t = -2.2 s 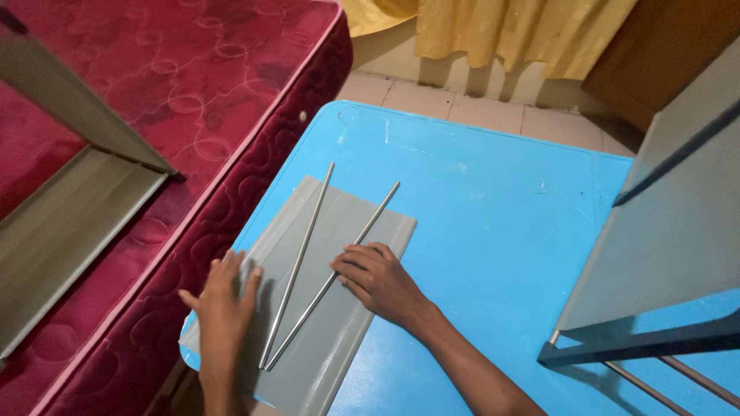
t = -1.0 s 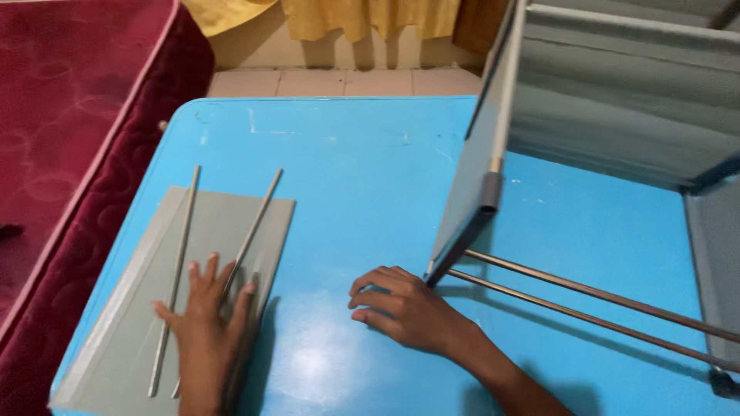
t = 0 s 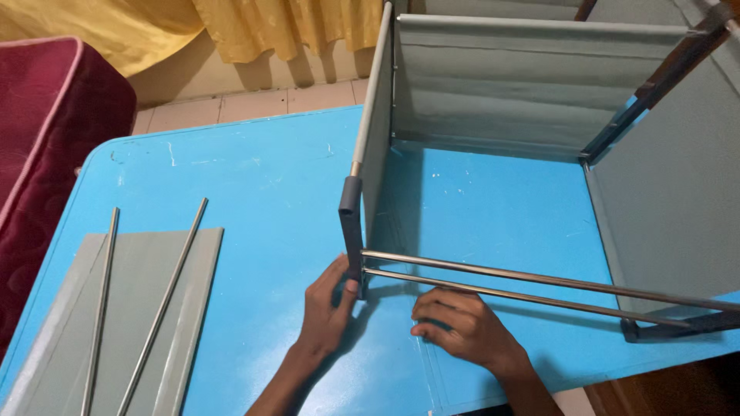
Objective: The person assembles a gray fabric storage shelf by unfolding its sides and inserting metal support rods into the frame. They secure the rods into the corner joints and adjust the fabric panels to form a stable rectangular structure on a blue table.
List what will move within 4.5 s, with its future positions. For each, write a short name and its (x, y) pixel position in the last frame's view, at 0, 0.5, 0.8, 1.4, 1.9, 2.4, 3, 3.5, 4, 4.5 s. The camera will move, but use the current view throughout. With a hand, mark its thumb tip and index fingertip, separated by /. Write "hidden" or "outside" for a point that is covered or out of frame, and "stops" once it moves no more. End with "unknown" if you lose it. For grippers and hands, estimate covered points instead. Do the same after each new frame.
silver metal rod: (530, 298) (510, 295) (510, 298) (522, 298) (530, 300) (530, 300) (532, 302) (529, 300) (532, 299) (534, 304)
left hand: (355, 279)/(358, 252) (361, 283)/(360, 268) (361, 283)/(363, 272) (370, 285)/(374, 281) (367, 285)/(367, 280) (370, 286)/(371, 287) (370, 287)/(373, 282) (366, 285)/(366, 281) (374, 287)/(376, 284) (377, 288)/(377, 280)
right hand: (411, 333)/(419, 324) (409, 317)/(415, 308) (418, 298)/(408, 293) (419, 292)/(412, 292) (422, 290)/(412, 291) (423, 291)/(412, 294) (396, 294)/(377, 279) (398, 308)/(401, 283) (406, 295)/(407, 285) (417, 301)/(412, 278)

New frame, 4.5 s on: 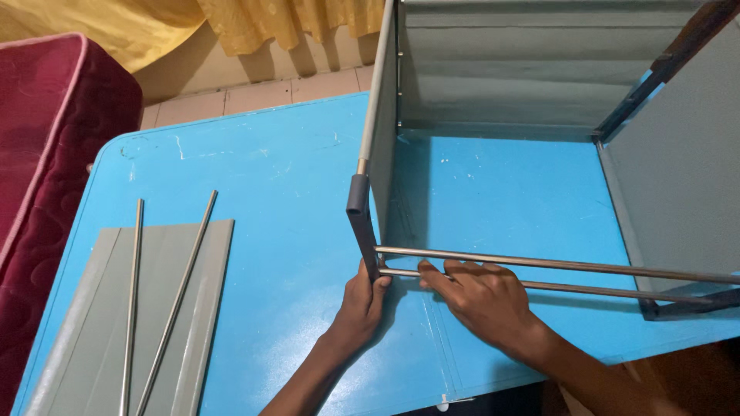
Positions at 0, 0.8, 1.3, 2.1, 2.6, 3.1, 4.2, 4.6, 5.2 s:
silver metal rod: (546, 287) (525, 277) (531, 280) (535, 279) (527, 276) stops
left hand: (387, 272)/(386, 264) (371, 267)/(377, 265) (374, 269)/(375, 262) (379, 270)/(380, 268) (375, 269)/(376, 265) stops
right hand: (427, 285)/(422, 262) (408, 280)/(407, 259) (411, 273)/(416, 281) (409, 274)/(420, 285) (423, 279)/(429, 263) (424, 271)/(428, 276) (421, 272)/(437, 288) (419, 273)/(425, 260) (418, 270)/(430, 280)

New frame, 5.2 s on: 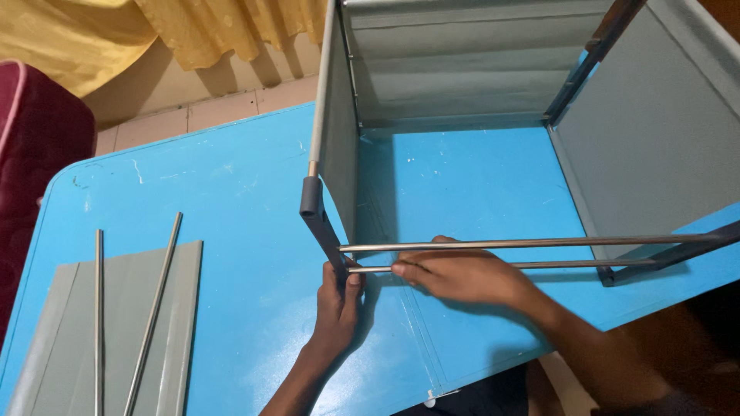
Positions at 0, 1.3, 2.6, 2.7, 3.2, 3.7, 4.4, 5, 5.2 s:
left hand: (354, 273)/(358, 273) (352, 272)/(354, 269) (354, 272)/(357, 271) (352, 272)/(356, 269) (334, 270)/(336, 260) (326, 267)/(330, 256) (330, 263)/(334, 253) (333, 265)/(328, 248) (345, 278)/(326, 268)
right hand: (400, 272)/(413, 280) (389, 271)/(397, 265) (386, 271)/(403, 273) (382, 274)/(392, 262) (347, 280)/(353, 265) (343, 273)/(351, 265) (342, 282)/(350, 265) (345, 288)/(353, 276) (356, 295)/(357, 274)

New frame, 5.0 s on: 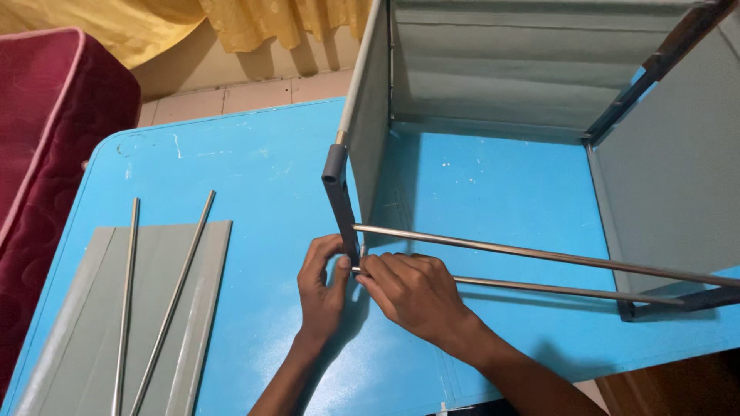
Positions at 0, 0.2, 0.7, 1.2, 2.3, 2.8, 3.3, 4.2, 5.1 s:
silver metal rod: (517, 285) (520, 285) (525, 279) (529, 288) (513, 292) (512, 305) (517, 301) (481, 314) (430, 330)
left hand: (351, 258)/(348, 240) (362, 272)/(344, 259) (409, 330)/(420, 317) (600, 326)/(619, 307) (687, 321)/(678, 309) (679, 319)/(679, 308) (676, 316)/(706, 291) (638, 326)/(650, 314) (545, 326)/(542, 305)
right hand: (361, 282)/(371, 271) (371, 289)/(375, 269) (459, 308)/(468, 279) (735, 319)/(736, 325) (716, 316)/(684, 304) (718, 312)/(686, 306) (731, 315)/(721, 297) (730, 311)/(714, 297) (595, 300)/(580, 299)

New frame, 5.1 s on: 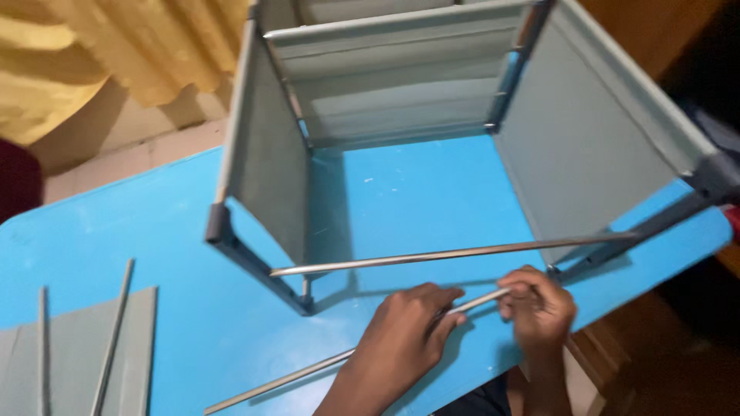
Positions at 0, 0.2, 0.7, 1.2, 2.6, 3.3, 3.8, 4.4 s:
silver metal rod: (368, 348) (355, 355) outside outside outside outside outside outside
silver metal rod: (44, 376) (44, 376) (44, 376) (44, 376) outside outside outside outside
silver metal rod: (109, 356) (109, 356) (109, 356) (109, 356) (116, 410) (100, 403) (95, 401) outside
left hand: (462, 320)/(460, 299) (377, 355)/(370, 335) outside outside outside outside outside outside
right hand: (512, 280)/(502, 282) (507, 273)/(499, 271) outside/(253, 392) outside (71, 409)/(49, 415) (61, 412)/(36, 402) (58, 415)/(38, 409) outside

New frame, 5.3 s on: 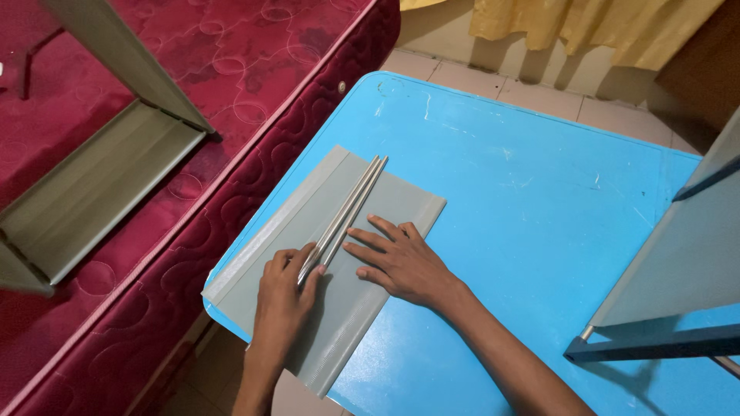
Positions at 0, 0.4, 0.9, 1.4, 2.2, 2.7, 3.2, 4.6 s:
silver metal rod: (326, 246) (323, 249) (322, 251) (322, 251) (335, 236) (340, 239) (369, 234) (369, 234)
silver metal rod: (323, 243) (319, 247) (318, 247) (318, 248) (333, 233) (338, 236) (367, 231) (367, 231)
silver metal rod: (331, 250) (326, 252) (325, 254) (326, 255) (338, 238) (341, 242) (370, 237) (370, 237)
flat gray fabric panel: (327, 261) (327, 261) (327, 261) (333, 260) (344, 253) (363, 248) stops
left hand: (324, 273)/(315, 247) (316, 279)/(314, 256) (327, 266)/(325, 244) (324, 263)/(326, 239) (339, 241)/(336, 222) (344, 244)/(338, 221) (501, 266)/(499, 224) outside/(722, 332)
right hand: (356, 276)/(348, 248) (359, 273)/(351, 244) (358, 272)/(349, 247) (368, 269)/(354, 241) (380, 263)/(369, 237) (389, 273)/(390, 270) (513, 398)/(551, 387) (726, 369)/outside

